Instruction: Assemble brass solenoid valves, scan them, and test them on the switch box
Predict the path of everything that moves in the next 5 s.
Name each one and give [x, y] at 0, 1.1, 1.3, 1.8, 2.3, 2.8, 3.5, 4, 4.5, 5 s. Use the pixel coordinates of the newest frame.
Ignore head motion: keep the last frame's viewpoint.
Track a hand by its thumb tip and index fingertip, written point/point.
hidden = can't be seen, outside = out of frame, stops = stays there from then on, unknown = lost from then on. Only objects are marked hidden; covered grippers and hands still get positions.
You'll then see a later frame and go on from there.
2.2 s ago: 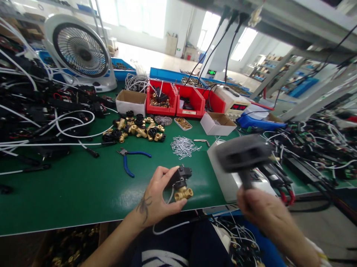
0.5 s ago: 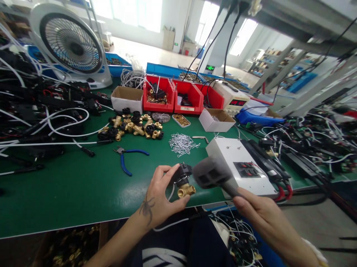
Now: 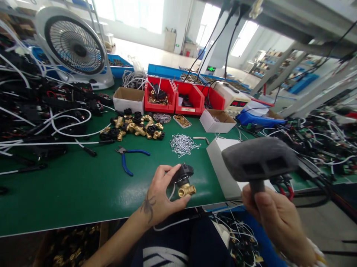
dark rubber mallet: [259, 166] [197, 179] [241, 166] [195, 178] [236, 166] [195, 180] [175, 128] stops
brass valve with black actuator assembly: [184, 181] [182, 186] [183, 181] [181, 185] [183, 181] [181, 186] [175, 181] [196, 189] [210, 191] [211, 175]
left hand: [185, 194]/[181, 165] [185, 194]/[181, 166] [185, 194]/[181, 166] [185, 194]/[181, 166] [185, 193]/[180, 166] [185, 193]/[181, 166] [178, 189]/[168, 170] [204, 210]/[194, 187] [202, 195]/[209, 196] [222, 164]/[211, 159]
right hand: [245, 189]/[244, 208] [219, 194]/[228, 210] [232, 189]/[235, 209] [213, 197]/[223, 210] [229, 190]/[231, 207] [211, 196]/[221, 212] [169, 132]/[169, 128] [205, 190]/[195, 164] [217, 192]/[212, 169] [237, 142]/[234, 143]

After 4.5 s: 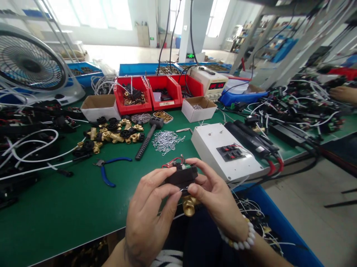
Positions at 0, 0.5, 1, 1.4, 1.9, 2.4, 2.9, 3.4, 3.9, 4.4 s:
brass valve with black actuator assembly: [184, 185] [184, 168] [183, 166] [182, 165] [181, 162] [183, 166] [183, 166] [170, 164] [142, 168] [165, 159]
left hand: [176, 192]/[181, 192] [189, 155]/[186, 150] unknown
right hand: [187, 186]/[187, 161] [212, 126]/[212, 128] unknown

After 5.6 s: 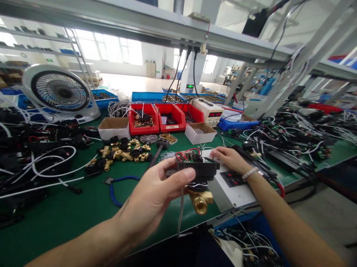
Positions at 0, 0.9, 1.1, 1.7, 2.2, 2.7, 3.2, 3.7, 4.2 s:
brass valve with black actuator assembly: [196, 180] [197, 180] [197, 180] [196, 179] [196, 178] [196, 176] [195, 177] [165, 186] [159, 188]
left hand: [196, 168]/[196, 157] [192, 165]/[197, 160] [191, 163]/[197, 159] [191, 164]/[196, 157] [191, 163]/[194, 156] [189, 159]/[194, 152] [182, 162]/[201, 164] [179, 168]/[183, 188] [178, 169]/[186, 178]

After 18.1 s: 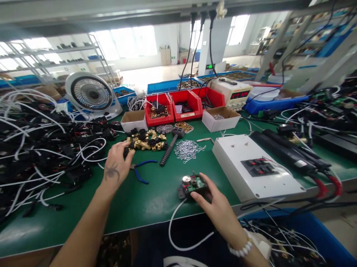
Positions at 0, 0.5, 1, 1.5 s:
brass valve body with black collar: [128, 151] [139, 155] [152, 162] [207, 207]
left hand: [137, 152]/[132, 146] [144, 156]/[137, 152] [158, 161]/[147, 152] [208, 217]/[201, 190]

